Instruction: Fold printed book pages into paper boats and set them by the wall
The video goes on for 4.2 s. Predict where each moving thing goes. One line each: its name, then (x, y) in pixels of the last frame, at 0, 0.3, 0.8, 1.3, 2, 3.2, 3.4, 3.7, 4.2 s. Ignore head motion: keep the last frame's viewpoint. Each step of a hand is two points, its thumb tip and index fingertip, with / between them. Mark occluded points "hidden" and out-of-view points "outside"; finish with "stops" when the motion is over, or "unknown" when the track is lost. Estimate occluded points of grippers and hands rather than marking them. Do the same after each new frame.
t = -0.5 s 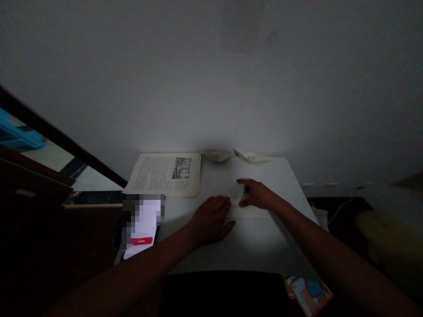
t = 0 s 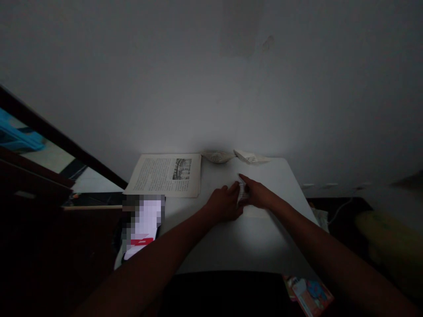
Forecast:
left hand: (242, 208)/(241, 189) (242, 210)/(242, 187) (233, 220)/(237, 201) (237, 221)/(238, 203) (238, 221)/(238, 206) (230, 211)/(233, 203) (227, 212)/(232, 202) (229, 205)/(230, 204) (230, 201)/(225, 200)
right hand: (241, 206)/(239, 174) (241, 205)/(237, 176) (246, 224)/(239, 201) (247, 217)/(242, 208) (246, 206)/(243, 205) (247, 210)/(245, 206) (250, 208)/(246, 206) (249, 204)/(248, 204) (250, 198)/(252, 193)

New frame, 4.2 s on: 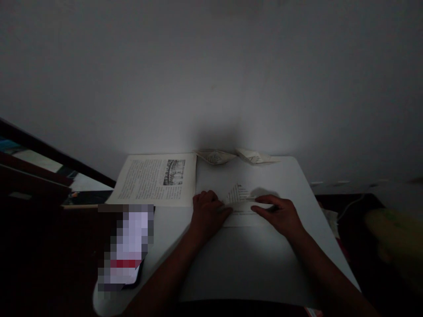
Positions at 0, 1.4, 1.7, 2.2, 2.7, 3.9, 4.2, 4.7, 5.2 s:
left hand: (231, 209)/(224, 208) (230, 207)/(217, 204) (230, 208)/(216, 202) (225, 216)/(217, 196) (218, 217)/(216, 193) (210, 216)/(214, 198) (210, 214)/(211, 207) (209, 210)/(216, 209) (220, 210)/(219, 195)
right hand: (254, 207)/(256, 201) (245, 208)/(246, 193) (234, 211)/(241, 201) (235, 212)/(240, 197) (247, 209)/(247, 199) (267, 208)/(268, 200) (257, 203)/(260, 201) (257, 203)/(260, 204) (257, 198)/(259, 201)

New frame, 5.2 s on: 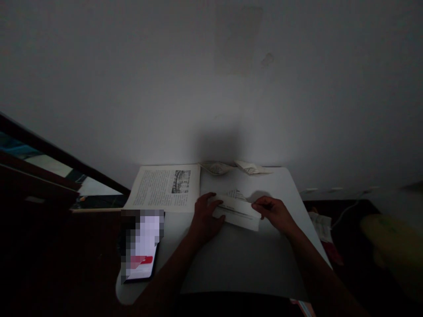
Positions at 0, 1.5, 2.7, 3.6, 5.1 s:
left hand: (221, 216)/(221, 203) (216, 220)/(222, 211) (217, 222)/(224, 209) (220, 223)/(223, 213) (219, 210)/(214, 208)
right hand: (253, 206)/(255, 209) (245, 213)/(241, 206) (232, 192)/(229, 185) (249, 223)/(241, 212) (242, 206)/(245, 205)

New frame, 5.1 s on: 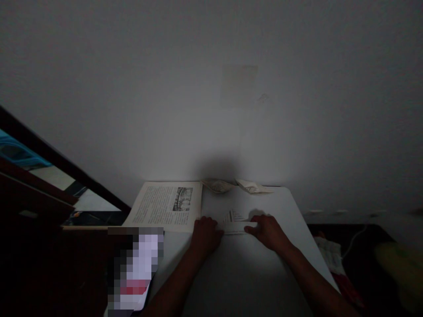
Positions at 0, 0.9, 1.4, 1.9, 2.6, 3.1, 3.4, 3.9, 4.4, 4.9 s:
left hand: (221, 230)/(216, 228) (224, 232)/(216, 224) (217, 235)/(215, 219) (218, 235)/(215, 219) (216, 235)/(211, 238) (236, 250)/(240, 243) (237, 250)/(238, 235) (237, 248)/(236, 227) (236, 239)/(235, 221) (235, 228)/(234, 212)
right hand: (246, 227)/(249, 226) (227, 235)/(235, 220) (231, 236)/(235, 221) (240, 234)/(243, 220) (263, 232)/(268, 226) (245, 246)/(241, 237) (243, 246)/(239, 232) (241, 245)/(238, 226) (239, 239)/(237, 221) (238, 228)/(235, 212)

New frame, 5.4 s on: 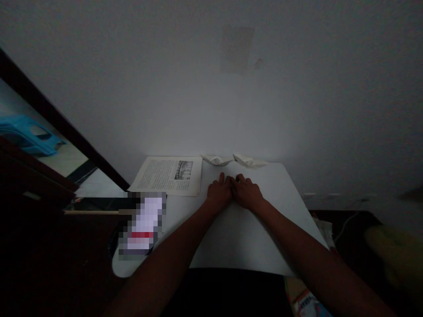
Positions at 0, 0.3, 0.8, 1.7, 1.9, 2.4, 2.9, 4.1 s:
folded printed book page: (231, 188) (229, 189) (225, 191) (231, 202) (234, 202) (234, 196) stops
left hand: (230, 188)/(230, 178) (224, 188)/(226, 180) (218, 197)/(214, 188) (221, 209)/(224, 194) (221, 211)/(224, 199) (218, 201)/(222, 194) (219, 199)/(219, 184) (217, 203)/(222, 192)
right hand: (231, 187)/(230, 177) (233, 188)/(232, 179) (230, 198)/(227, 179) (245, 207)/(242, 206) (249, 215)/(242, 214) (232, 216)/(228, 205) (229, 212)/(226, 207) (226, 206)/(229, 209)

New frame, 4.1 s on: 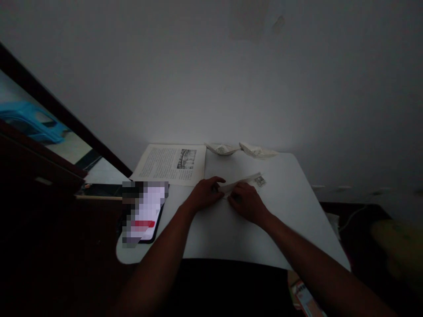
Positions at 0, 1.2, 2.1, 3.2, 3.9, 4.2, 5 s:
folded printed book page: (239, 185) (240, 185) (240, 184) (243, 185) (239, 190) (237, 187) (231, 167)
left hand: (222, 194)/(227, 182) (225, 198)/(227, 186) (224, 197)/(226, 184) (230, 200)/(228, 185) (227, 187)/(228, 184) (224, 178)/(221, 179) (236, 190)/(235, 192)
right hand: (231, 197)/(233, 200) (238, 199)/(233, 191) (240, 200)/(233, 193) (239, 200)/(231, 192) (248, 191)/(246, 191) (263, 175)/(269, 168) (249, 182)/(249, 178)

